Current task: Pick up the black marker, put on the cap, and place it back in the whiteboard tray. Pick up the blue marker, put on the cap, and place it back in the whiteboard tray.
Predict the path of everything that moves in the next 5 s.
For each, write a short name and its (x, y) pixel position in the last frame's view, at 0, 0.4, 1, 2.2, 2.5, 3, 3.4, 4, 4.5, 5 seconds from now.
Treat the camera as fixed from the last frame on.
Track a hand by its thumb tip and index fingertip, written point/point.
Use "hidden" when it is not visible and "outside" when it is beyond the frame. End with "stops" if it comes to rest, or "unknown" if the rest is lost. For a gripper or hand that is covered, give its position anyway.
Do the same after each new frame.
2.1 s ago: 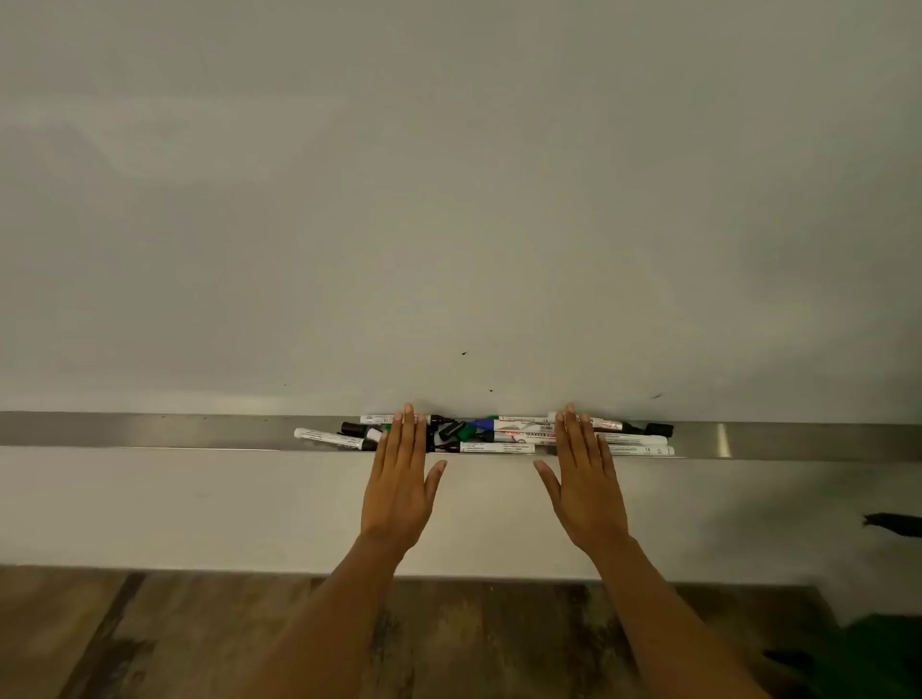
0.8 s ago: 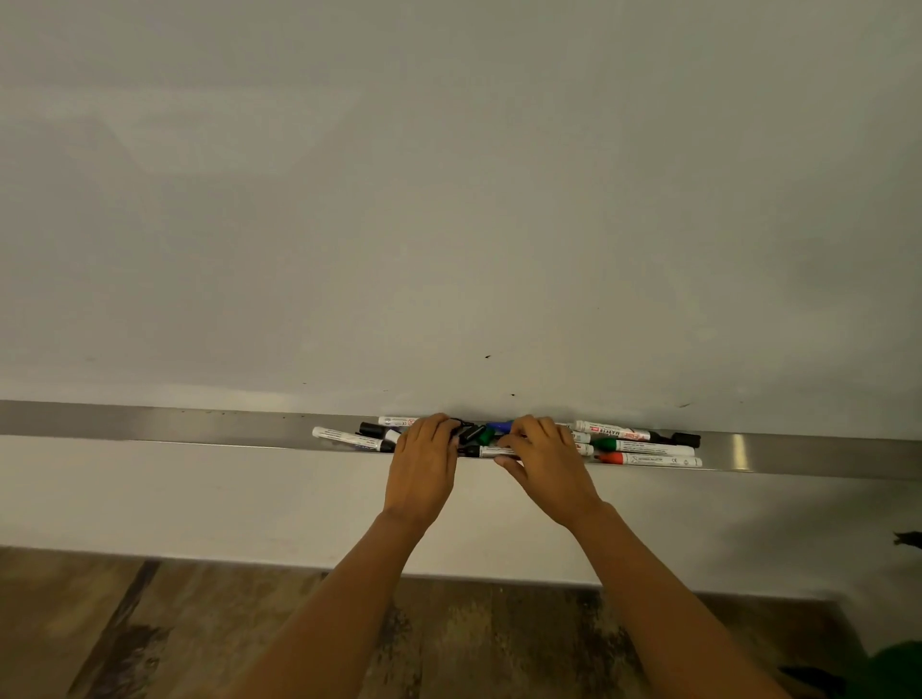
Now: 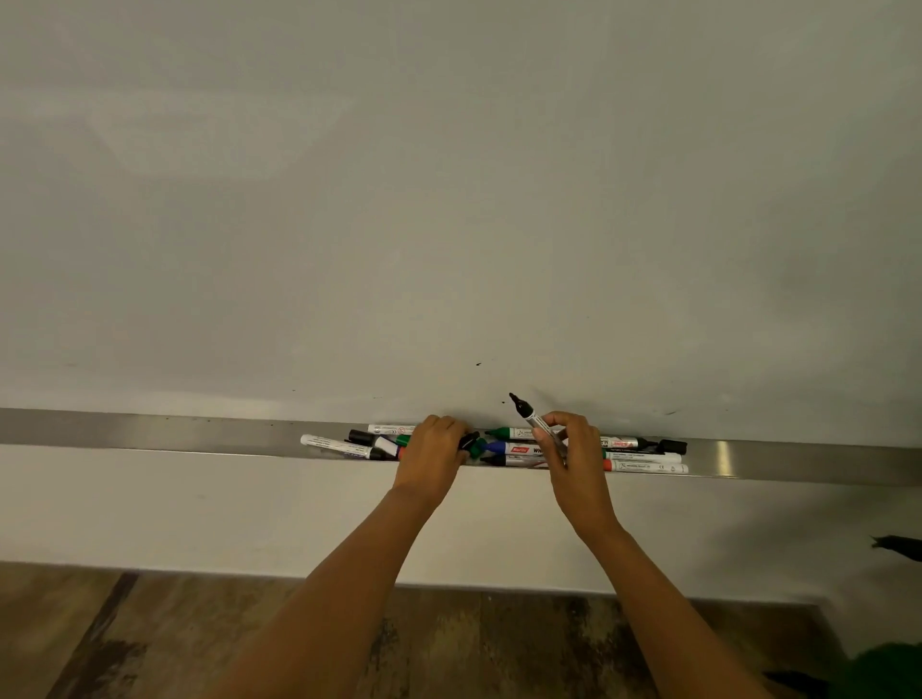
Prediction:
black marker with white barrel: (536, 419) (545, 407) (533, 402) (320, 421) (289, 424) (294, 425) (275, 434) stops
black marker cap: (468, 440) (467, 404) (495, 394) hidden hidden (228, 434) (230, 444) stops
blue marker with white barrel: (523, 448) (523, 448) (523, 448) (523, 448) (523, 448) (523, 448) (509, 442) (518, 430) (520, 401) (513, 355)
white and blue marker cap: (386, 447) (386, 447) (386, 447) (386, 447) (386, 447) (386, 447) (386, 447) (386, 447) (392, 439) (414, 348)
left hand: (465, 443)/(468, 425) (463, 406)/(468, 388) (492, 397)/(499, 378) (287, 429)/(301, 415) (253, 439)/(267, 425) (284, 431)/(303, 411) (379, 426)/(386, 421) (383, 442)/(392, 431) (394, 445)/(397, 433) (420, 349)/(414, 337)
right hand: (539, 431)/(539, 420) (552, 418)/(544, 396) (539, 401)/(528, 387) (533, 435)/(524, 415) (535, 445)/(525, 429) (540, 446)/(527, 432) (526, 441)/(518, 428) (542, 457)/(532, 427) (534, 410)/(523, 392) (530, 371)/(515, 339)

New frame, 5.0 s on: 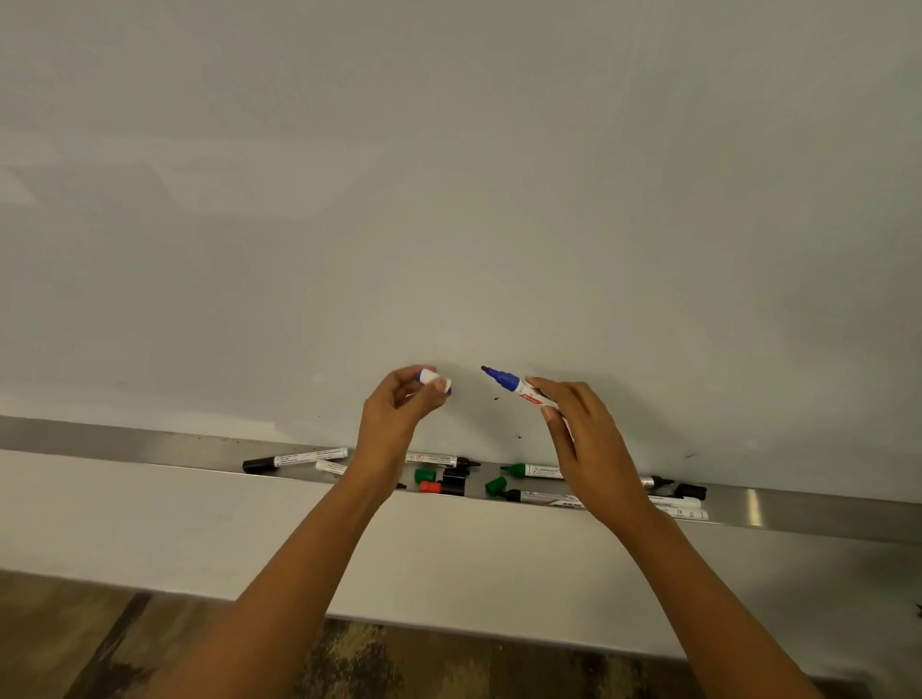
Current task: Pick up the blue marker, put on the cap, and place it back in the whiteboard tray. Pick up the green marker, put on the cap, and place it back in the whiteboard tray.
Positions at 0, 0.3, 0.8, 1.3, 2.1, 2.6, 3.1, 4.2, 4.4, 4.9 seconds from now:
blue marker with white barrel: (527, 391) (513, 377) (520, 378) (486, 407) (560, 476) (548, 484) stops
white and blue marker cap: (435, 380) (443, 355) (467, 372) (449, 403) (527, 480) stops
green marker with white barrel: (543, 471) (543, 471) (543, 471) (543, 471) (543, 471) (543, 471) (543, 471) (476, 468) (475, 467) (521, 409)
green marker cap: (496, 487) (496, 487) (496, 487) (496, 487) (496, 487) (496, 487) (496, 487) (440, 447) (440, 440) (438, 393)
left hand: (441, 382)/(434, 369) (444, 351)/(443, 339) (470, 372)/(475, 361) (462, 407)/(475, 385) (358, 482)/(367, 466) (373, 477)/(378, 467) (492, 470)/(493, 460) (445, 448)/(443, 437) (447, 445)/(449, 430) (446, 396)/(447, 378)
right hand: (545, 407)/(531, 375) (537, 394)/(523, 364) (519, 384)/(513, 361) (490, 409)/(480, 391) (585, 487)/(567, 471) (572, 491)/(564, 481) (595, 514)/(577, 494) (510, 501)/(499, 488) (509, 504)/(497, 486) (518, 416)/(520, 397)

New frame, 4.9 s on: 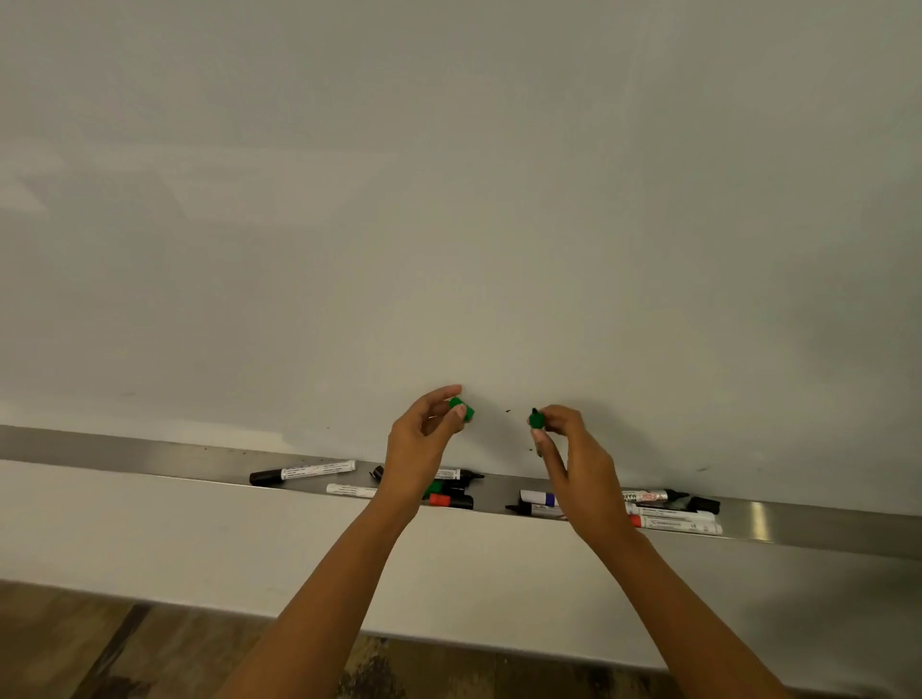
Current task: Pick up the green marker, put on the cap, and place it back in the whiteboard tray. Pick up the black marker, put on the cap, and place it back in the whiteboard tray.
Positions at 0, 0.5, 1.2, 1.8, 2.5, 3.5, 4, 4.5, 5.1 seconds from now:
green marker with white barrel: (539, 424) (558, 404) (575, 404) (575, 470) (555, 487) (601, 490) stops
green marker cap: (461, 409) (501, 384) (517, 388) (528, 461) (518, 484) stops
black marker with white barrel: (547, 512) (547, 512) (547, 512) (547, 512) (547, 512) (516, 474) (542, 439) (563, 425) (566, 411)
black marker cap: (461, 502) (461, 502) (461, 502) (461, 502) (461, 502) (461, 502) (466, 501) (470, 487) (496, 376)
left hand: (461, 409)/(462, 391) (496, 382)/(500, 369) (513, 389)/(524, 378) (471, 435)/(472, 426) (444, 467)/(447, 462) (456, 469)/(447, 475) (477, 498)/(476, 491) (478, 491)/(483, 477) (489, 376)/(493, 359)
right hand: (535, 430)/(537, 411) (547, 405)/(544, 380) (543, 400)/(547, 381) (563, 465)/(546, 447) (563, 522)/(546, 497) (506, 473)/(503, 463) (538, 414)/(536, 398) (565, 399)/(558, 383) (544, 415)/(536, 381)

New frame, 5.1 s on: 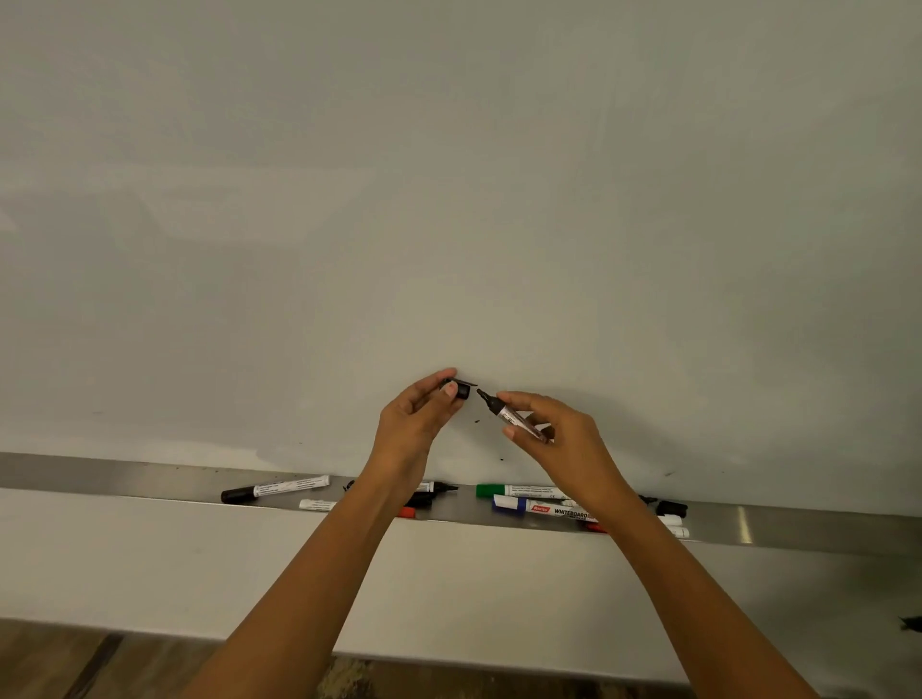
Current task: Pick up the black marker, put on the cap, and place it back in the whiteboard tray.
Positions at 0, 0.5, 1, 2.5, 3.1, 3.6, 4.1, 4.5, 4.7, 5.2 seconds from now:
black marker with white barrel: (514, 418) (515, 404) (516, 403) (478, 439) (505, 509) (493, 518) (511, 519) stops
black marker cap: (460, 388) (463, 386) (477, 387) (424, 421) (476, 509) (463, 514) stops
black marker with red logo: (606, 499) (606, 499) (606, 499) (606, 499) (606, 499) (606, 499) (606, 499) (585, 501) (576, 500) (583, 488)
left hand: (453, 388)/(456, 372) (455, 385)/(458, 369) (470, 388)/(473, 369) (456, 315)/(487, 371) (417, 432)/(424, 449) (426, 489)/(429, 484) (423, 500)/(430, 488) (429, 500)/(434, 487) (434, 500)/(437, 486) (430, 490)/(433, 479)
right hand: (506, 424)/(498, 391) (505, 411)/(504, 384) (498, 402)/(501, 383) (458, 436)/(452, 415) (516, 511)/(497, 492) (512, 517)/(495, 506) (621, 506)/(609, 492) (617, 553)/(610, 526) (613, 563)/(602, 531) (604, 539)/(597, 506)

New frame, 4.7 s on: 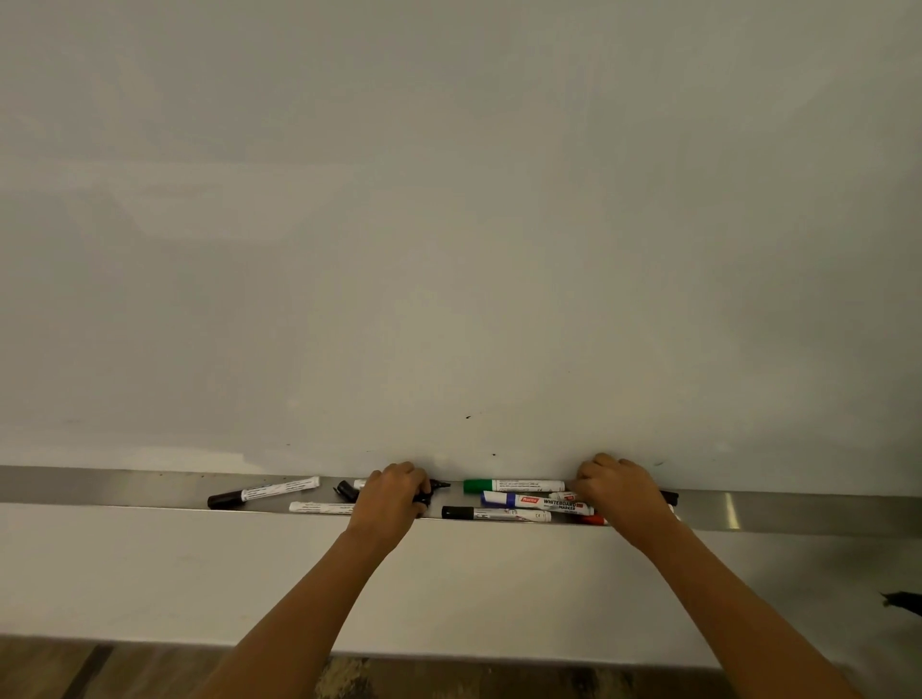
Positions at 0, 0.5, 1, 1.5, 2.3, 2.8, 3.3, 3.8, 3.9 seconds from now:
black marker with red logo: (569, 496) (576, 485) (595, 438) (542, 417) (530, 392) (509, 413) (503, 412) (666, 474) (697, 497)
black marker cap: (422, 497) (419, 490) (434, 468) (447, 407) (437, 370) (443, 395) (451, 402) (619, 457) (651, 480)
left hand: (425, 498)/(428, 484) (421, 489)/(424, 477) (436, 472)/(436, 458) (444, 403)/(442, 388) (443, 377)/(444, 340) (445, 393)/(449, 371) (451, 394)/(455, 378) (427, 429)/(428, 417) (427, 436)/(430, 425)
right hand: (605, 554)/(594, 522) (596, 530)/(588, 497) (590, 437)/(596, 398) (558, 423)/(565, 409) (538, 393)/(538, 374) (512, 412)/(501, 380) (507, 395)/(499, 402) (676, 485)/(662, 467) (712, 512)/(698, 491)

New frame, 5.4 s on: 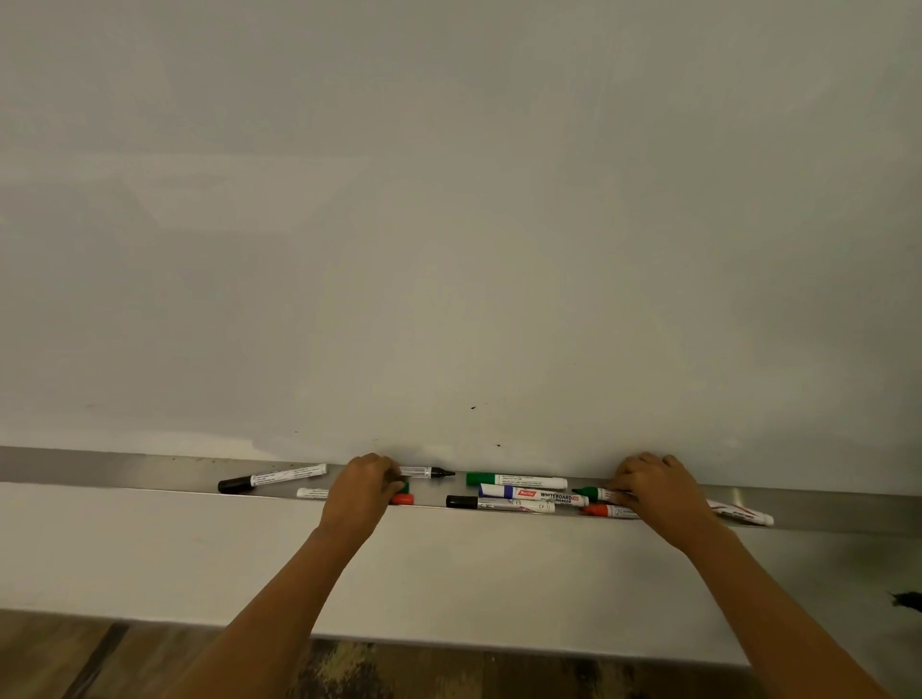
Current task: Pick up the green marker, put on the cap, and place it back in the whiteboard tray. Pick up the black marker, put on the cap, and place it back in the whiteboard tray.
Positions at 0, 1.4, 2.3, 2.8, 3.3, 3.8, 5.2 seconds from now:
green marker with white barrel: (605, 494) (529, 379) (514, 394) (627, 489) (623, 498) stops
green marker cap: (402, 487) (475, 372) (484, 389) (590, 481) (582, 491) stops
black marker cap: (668, 496) (668, 496) (668, 496) (668, 496) (668, 496) (668, 496) (661, 473)
left hand: (399, 479)/(398, 475) (472, 373)/(477, 357) (481, 384)/(486, 370) (436, 433)/(439, 425) (427, 441)/(430, 435) (401, 461)/(406, 459) (419, 466)/(428, 466)
right hand: (610, 485)/(602, 476) (530, 383)/(523, 358) (518, 390)/(507, 382) (637, 502)/(622, 482) (671, 490)/(658, 478) (647, 496)/(633, 485) (642, 487)/(667, 487)

